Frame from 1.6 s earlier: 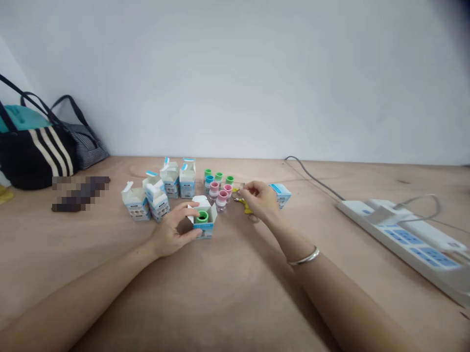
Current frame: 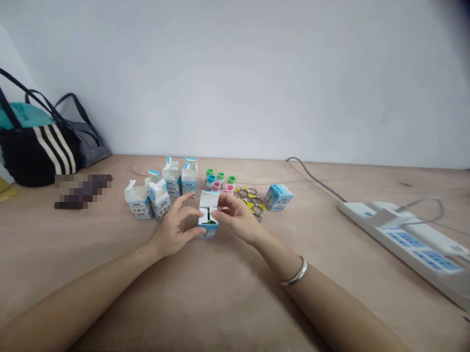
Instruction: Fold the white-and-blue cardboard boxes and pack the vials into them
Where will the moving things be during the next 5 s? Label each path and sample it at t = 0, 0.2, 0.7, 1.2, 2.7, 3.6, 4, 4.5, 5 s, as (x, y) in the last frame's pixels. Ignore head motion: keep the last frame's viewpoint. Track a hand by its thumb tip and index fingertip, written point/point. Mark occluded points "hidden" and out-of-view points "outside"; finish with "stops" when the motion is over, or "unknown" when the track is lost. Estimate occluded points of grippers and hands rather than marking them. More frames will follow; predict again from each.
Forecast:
white-and-blue cardboard box: (208, 224) (206, 225) (205, 225) (207, 226) (292, 211) stops
white-and-blue cardboard box: (161, 203) (161, 203) (161, 203) (161, 203) (160, 196) (205, 218) (205, 219) (207, 219) (207, 223)
pink-capped vial: (225, 197) (225, 197) (225, 197) (225, 197) (225, 197) (225, 197) (225, 197) (225, 195) (217, 202)
left hand: (202, 228)/(201, 214) (201, 226)/(199, 213) (200, 225)/(197, 210) (198, 227)/(204, 220) (184, 217)/(174, 189) (198, 220)/(194, 217) (201, 222)/(198, 209) (200, 225)/(201, 203) (201, 226)/(202, 204)
right hand: (212, 212)/(209, 199) (212, 211)/(206, 204) (207, 219)/(203, 216) (208, 228)/(205, 215) (216, 220)/(217, 218) (210, 214)/(208, 203) (219, 204)/(220, 206) (230, 193)/(230, 192) (219, 207)/(219, 202)

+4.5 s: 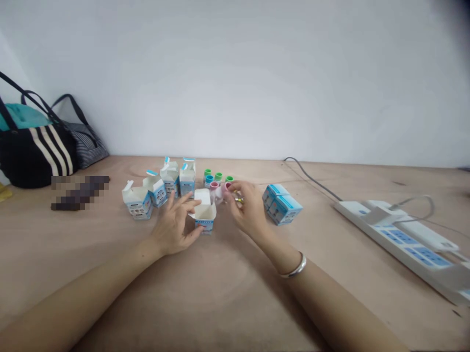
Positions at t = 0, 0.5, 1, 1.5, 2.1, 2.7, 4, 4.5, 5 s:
pink-capped vial: (222, 195) (214, 201) (206, 211) (206, 211) (205, 212) (202, 212) hidden hidden hidden
metal ring with yellow tag: hidden hidden hidden (242, 199) (231, 181) (210, 202) hidden hidden hidden
left hand: (198, 225)/(199, 203) (199, 225)/(200, 204) (199, 225)/(203, 208) (199, 225)/(203, 210) (200, 225)/(202, 211) (199, 226)/(202, 211) (199, 223)/(200, 210) (196, 219)/(195, 215) (198, 222)/(199, 216)
right hand: (227, 192)/(228, 192) (216, 207)/(217, 201) (211, 212)/(207, 203) (244, 200)/(247, 198) (231, 189)/(227, 186) (212, 210)/(212, 207) (213, 204)/(214, 195) (207, 214)/(205, 211) (205, 223)/(206, 218)

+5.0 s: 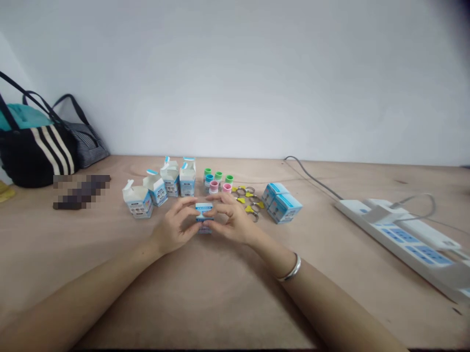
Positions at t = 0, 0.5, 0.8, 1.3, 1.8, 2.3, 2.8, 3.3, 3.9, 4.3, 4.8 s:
white-and-blue cardboard box: (205, 219) (249, 216) (272, 216) (277, 213) (281, 211) stops
white-and-blue cardboard box: (187, 182) (187, 182) (187, 182) (187, 182) (189, 181) (192, 210) (194, 211) (201, 218) (201, 219) stops
pink-capped vial: (227, 189) (227, 189) (227, 189) (227, 189) (227, 189) (225, 190) (210, 187) stops
green-capped vial: (229, 179) (229, 179) (229, 179) (229, 179) (229, 179) (229, 179) (229, 182) (233, 164) (199, 191) (203, 199) (199, 209)
left hand: (198, 221)/(199, 215) (194, 221)/(198, 206) (196, 222)/(200, 210) (191, 209)/(192, 196) (185, 187)/(193, 176) (179, 208)/(184, 209) (187, 214)/(189, 209) (195, 222)/(189, 207) (196, 222)/(189, 205) (195, 223)/(190, 211) (197, 225)/(194, 213)
right hand: (204, 222)/(206, 217) (245, 213)/(238, 198) (266, 208)/(264, 200) (238, 202)/(243, 196) (223, 219)/(224, 217) (219, 197)/(224, 188) (229, 186)/(229, 177) (236, 165)/(235, 166) (205, 197)/(208, 196) (208, 203)/(207, 199) (201, 215)/(198, 208)

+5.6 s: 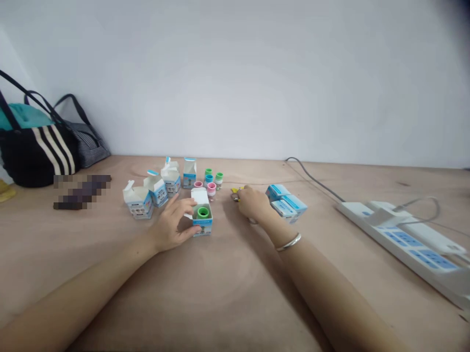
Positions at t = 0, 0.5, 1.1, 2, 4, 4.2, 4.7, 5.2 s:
white-and-blue cardboard box: (202, 222) (202, 222) (201, 223) (203, 221) (264, 181) (263, 185) stops
white-and-blue cardboard box: (171, 181) (171, 181) (171, 181) (171, 181) (171, 181) (171, 181) (173, 183) (189, 202)
metal ring with yellow tag: (236, 198) (225, 198) (203, 200) hidden hidden hidden hidden hidden
left hand: (196, 226)/(192, 216) (197, 225)/(198, 212) (196, 226)/(196, 214) (194, 223)/(194, 212) (194, 226)/(198, 216) (195, 226)/(198, 216) (169, 175)/(175, 178) (177, 201)/(184, 202)
right hand: (242, 200)/(240, 198) (234, 200)/(235, 199) (204, 204)/(209, 206) (210, 204)/(208, 187) (263, 177)/(271, 175) (262, 183)/(272, 181) (212, 213)/(216, 207) (214, 198)/(217, 200)

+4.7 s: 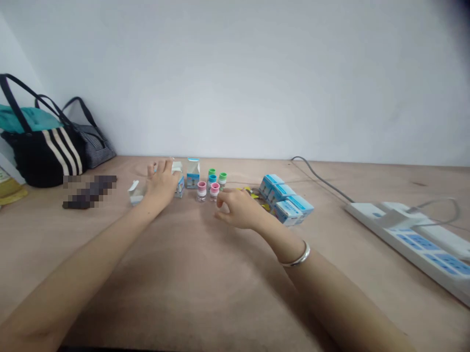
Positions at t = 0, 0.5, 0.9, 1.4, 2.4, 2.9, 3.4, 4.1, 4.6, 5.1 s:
white-and-blue cardboard box: (177, 184) (192, 203) (211, 219) (211, 218) (213, 223) stops
pink-capped vial: (214, 190) (214, 190) (214, 190) (214, 190) (218, 199) (210, 216) stops
metal ring with yellow tag: hidden hidden hidden hidden hidden hidden hidden (232, 196) (215, 200) (218, 211)
left hand: (173, 176)/(179, 179) (181, 202)/(188, 202) (192, 212)/(197, 213) (204, 221)/(198, 211) (206, 226)/(201, 216) (205, 226)/(202, 215) (206, 227)/(203, 215) (206, 226)/(204, 214) (206, 227)/(212, 213) (205, 227)/(211, 212)
right hand: (216, 213)/(220, 208) (218, 199)/(221, 201) (216, 199)/(217, 195) (220, 190)/(220, 185) (219, 202)/(226, 202) (211, 210)/(211, 207) (250, 211)/(247, 210) (236, 195)/(230, 194) (219, 199)/(222, 195) (221, 204)/(224, 197)

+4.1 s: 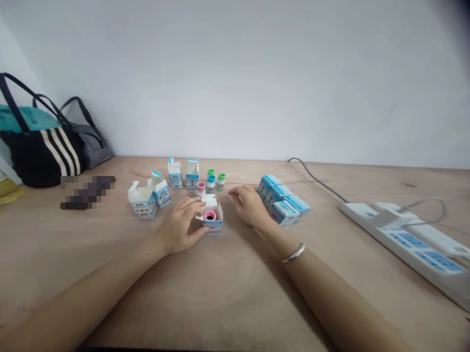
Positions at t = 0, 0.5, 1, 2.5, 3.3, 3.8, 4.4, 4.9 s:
white-and-blue cardboard box: (212, 222) (213, 224) (213, 224) (216, 225) (218, 223) (248, 166) (260, 176) (260, 176)
white-and-blue cardboard box: (162, 193) (162, 193) (162, 193) (162, 193) (162, 193) (162, 193) (162, 193) (174, 193)
metal ring with yellow tag: (231, 197) (215, 200) (218, 211) hidden hidden hidden hidden hidden
left hand: (205, 226)/(204, 214) (205, 227)/(211, 213) (205, 227)/(211, 212) (205, 223)/(206, 214) (204, 225)/(210, 217) (203, 230)/(207, 219) (174, 201)/(179, 193) (171, 193)/(176, 185)
right hand: (235, 196)/(229, 194) (218, 199)/(222, 195) (220, 204)/(223, 197) (216, 214)/(217, 216) (214, 224)/(219, 216) (250, 164)/(254, 158) (228, 174)/(231, 171) (209, 191)/(205, 186)

